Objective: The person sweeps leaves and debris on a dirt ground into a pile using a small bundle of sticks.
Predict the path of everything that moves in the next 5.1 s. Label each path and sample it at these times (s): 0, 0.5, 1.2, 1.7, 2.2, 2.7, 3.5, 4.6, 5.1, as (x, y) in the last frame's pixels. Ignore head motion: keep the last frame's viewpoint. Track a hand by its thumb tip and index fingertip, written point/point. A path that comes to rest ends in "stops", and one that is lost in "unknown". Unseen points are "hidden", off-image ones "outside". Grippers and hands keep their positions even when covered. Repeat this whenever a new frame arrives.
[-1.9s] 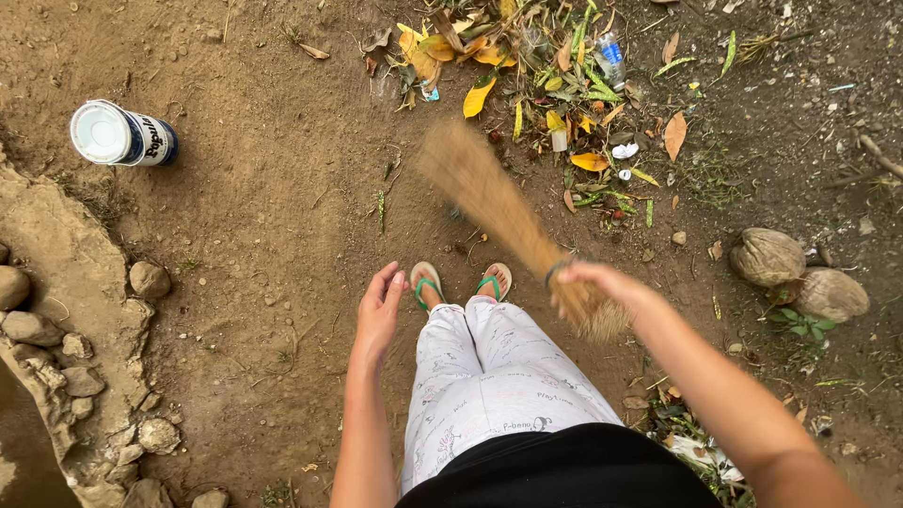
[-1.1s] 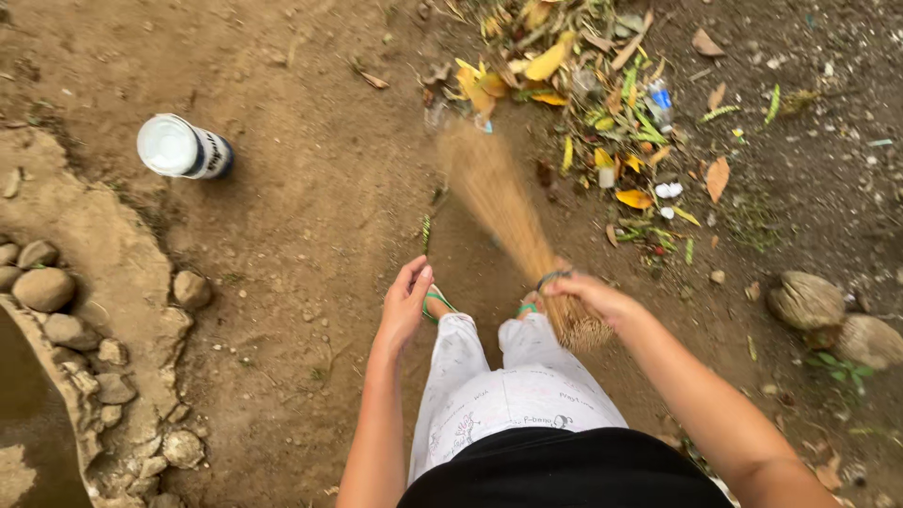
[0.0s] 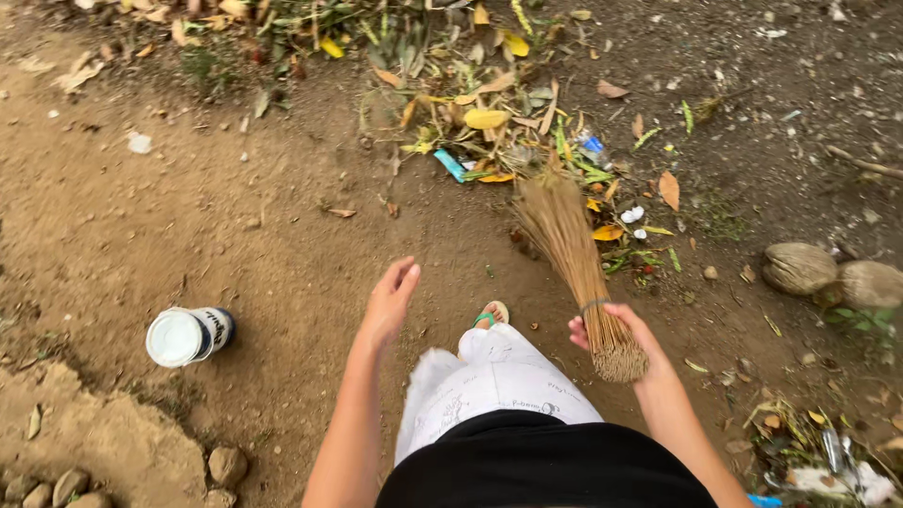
stick bundle broom: (578, 268) (681, 363) (463, 133) (610, 319) (501, 199) (512, 262) (677, 350) (695, 268) (698, 297)
plastic bottle with blue label: (593, 148) (593, 148) (593, 148) (593, 148) (593, 148) (593, 148) (593, 148) (783, 83) (740, 77)
light blue wrapper: (450, 164) outside stops
pile of yellow leaves and litter: (515, 127) (551, 138) (574, 106) (557, 112) (560, 106) (537, 100) (595, 115) (676, 79) (637, 87)
left hand: (416, 272)/(413, 263) (478, 255)/(476, 243) (409, 237)/(406, 226) (479, 220)/(479, 210) (437, 216)/(438, 204) (433, 219)/(431, 207) (511, 199)/(504, 188) (572, 221)/(560, 211) (570, 239)/(554, 225)
right hand: (612, 302)/(591, 309) (680, 373)/(664, 375) (489, 222)/(475, 223) (608, 334)/(585, 335) (502, 257)/(494, 256) (539, 278)/(530, 290) (681, 379)/(656, 371) (707, 340)/(671, 342) (678, 290)/(657, 295)

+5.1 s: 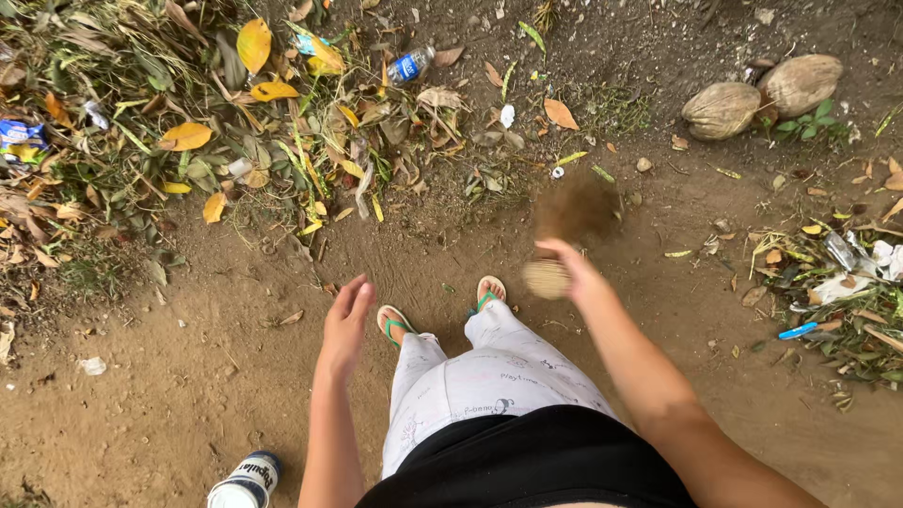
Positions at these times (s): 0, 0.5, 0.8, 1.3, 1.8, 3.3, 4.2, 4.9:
stick bundle broom: (567, 237) (498, 202) (597, 199) (503, 206) (602, 246) (263, 189) (286, 240) (355, 280)
plastic bottle with blue label: (409, 65) (401, 79) (404, 98) stops
pile of yellow leaves and litter: (332, 134) (324, 135) (319, 135) (309, 141) (323, 139) (223, 178) (219, 171) (247, 178)
left hand: (365, 289)/(364, 277) (370, 277)/(369, 266) (348, 316)/(347, 303) (392, 263)/(386, 248) (407, 269)/(402, 254) (282, 208)/(300, 207) (288, 255)/(302, 257) (342, 297)/(354, 294)
right hand: (542, 243)/(536, 256) (556, 287)/(548, 268) (573, 215)/(569, 224) (560, 288)/(553, 267) (582, 250)/(580, 258) (463, 259)/(488, 244) (431, 233)/(456, 216) (425, 233)/(449, 215)

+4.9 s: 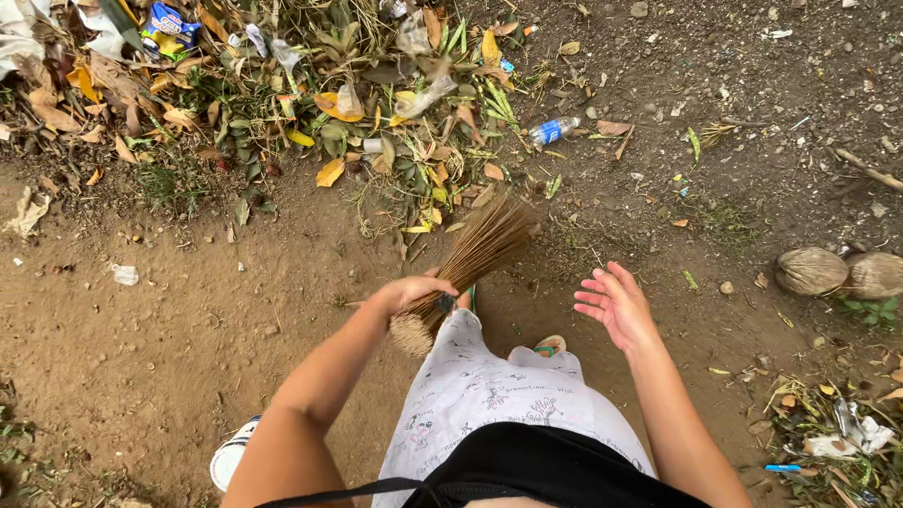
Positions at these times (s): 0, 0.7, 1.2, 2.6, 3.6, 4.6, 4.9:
stick bundle broom: (463, 271) (423, 208) (346, 204) (570, 236) (590, 208) (554, 128) (571, 151)
plastic bottle with blue label: (553, 130) (553, 130) (553, 130) (553, 130) outside outside outside
pile of yellow leaves and litter: (416, 127) (401, 100) (400, 94) (397, 78) (397, 78) (403, 67) (434, 51)
left hand: (450, 283)/(448, 282) (420, 261)/(399, 213) (352, 232)/(326, 196) (559, 269)/(550, 240) (590, 247)/(582, 222) (568, 157)/(535, 137) (587, 205)/(552, 165)
right hand: (600, 273)/(610, 262) (591, 267)/(603, 255) (589, 262)/(603, 249) (626, 290)/(626, 282) (620, 318)/(625, 309) (633, 341)/(639, 335) (628, 341)/(631, 335)

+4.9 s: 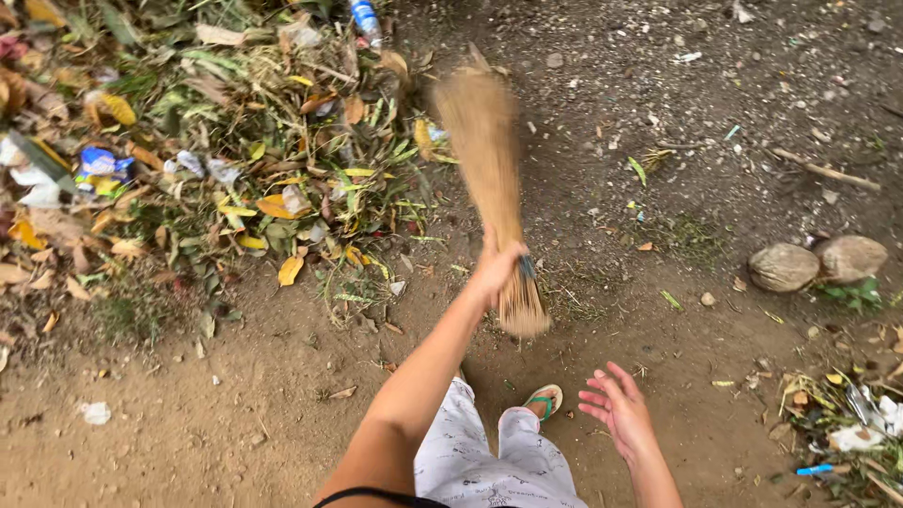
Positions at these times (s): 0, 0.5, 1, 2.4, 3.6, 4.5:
stick bundle broom: (497, 205) (410, 208) (446, 234) outside outside outside
pile of yellow leaves and litter: (332, 155) (312, 167) (312, 189) hidden hidden hidden
left hand: (523, 253)/(485, 220) (433, 262)/(393, 230) (479, 287)/(436, 251) outside outside outside
right hand: (601, 377)/(608, 367) (602, 372)/(611, 360) (571, 351)/(571, 333) outside outside outside

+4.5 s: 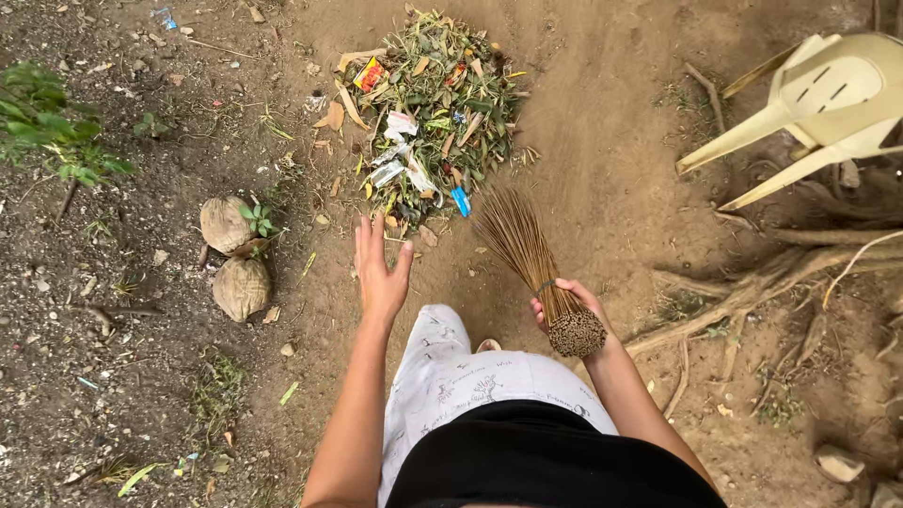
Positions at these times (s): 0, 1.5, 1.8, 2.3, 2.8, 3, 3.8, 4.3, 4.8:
stick bundle broom: (539, 271) (563, 194) (538, 141) (498, 169) (541, 109) (487, 157) (507, 154) (545, 133) (526, 127)
pile of green leaves and wrappers: (430, 116) (470, 67) (462, 66) (476, 36) (491, 39) (488, 34) (480, 53) (481, 50) (484, 46)
blue candy wrapper: (460, 200) (460, 200) (460, 200) (400, 232) (382, 257) stops
left hand: (409, 245)/(377, 214) (402, 200)/(365, 181) (406, 197)/(369, 183) (424, 185)/(382, 179) (447, 167)/(407, 161) (447, 178)/(407, 174) (442, 180)/(403, 176) (464, 147)/(425, 140) (454, 171)/(417, 170)
right hand: (561, 279)/(543, 290) (613, 214)/(614, 232) (566, 165)/(561, 183) (545, 176)/(540, 195) (559, 126)/(563, 141) (525, 179)/(538, 189) (538, 182)/(544, 193) (612, 113)/(601, 129) (550, 147)/(555, 162)

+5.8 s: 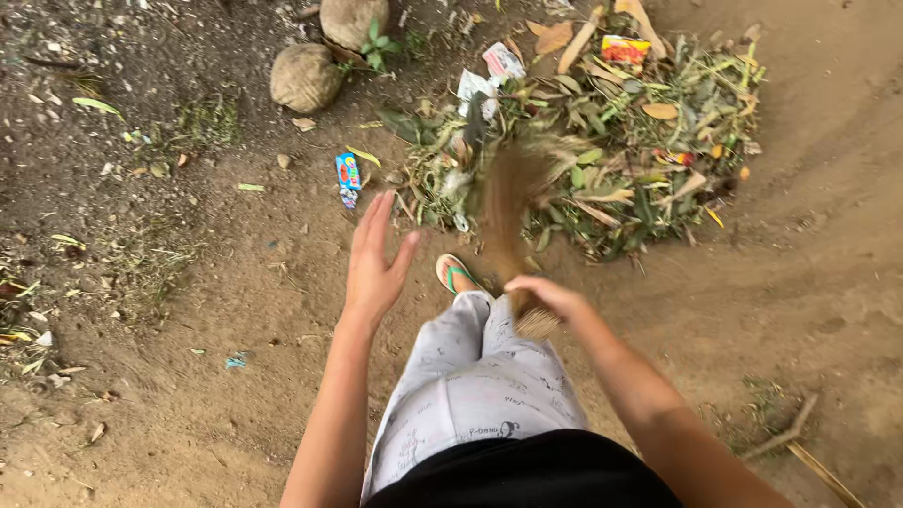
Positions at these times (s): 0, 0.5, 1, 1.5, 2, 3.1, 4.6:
stick bundle broom: (514, 240) (507, 241) (636, 51) (513, 162) (656, 82) (538, 218) (381, 288)
pile of green leaves and wrappers: (586, 138) (577, 142) (579, 107) (610, 64) (588, 78) (524, 142) (514, 154)
left hand: (414, 237)/(387, 192) (403, 217)/(374, 177) (434, 205)/(400, 169) (502, 130)/(461, 102) (488, 154)/(448, 129) (363, 276)/(330, 250) (420, 280)/(437, 279)
right hand: (511, 285)/(505, 294) (575, 305)/(561, 277) (624, 95)/(633, 99) (555, 199)/(545, 209) (679, 117)/(672, 138) (545, 238)/(545, 250) (452, 303)/(445, 301)

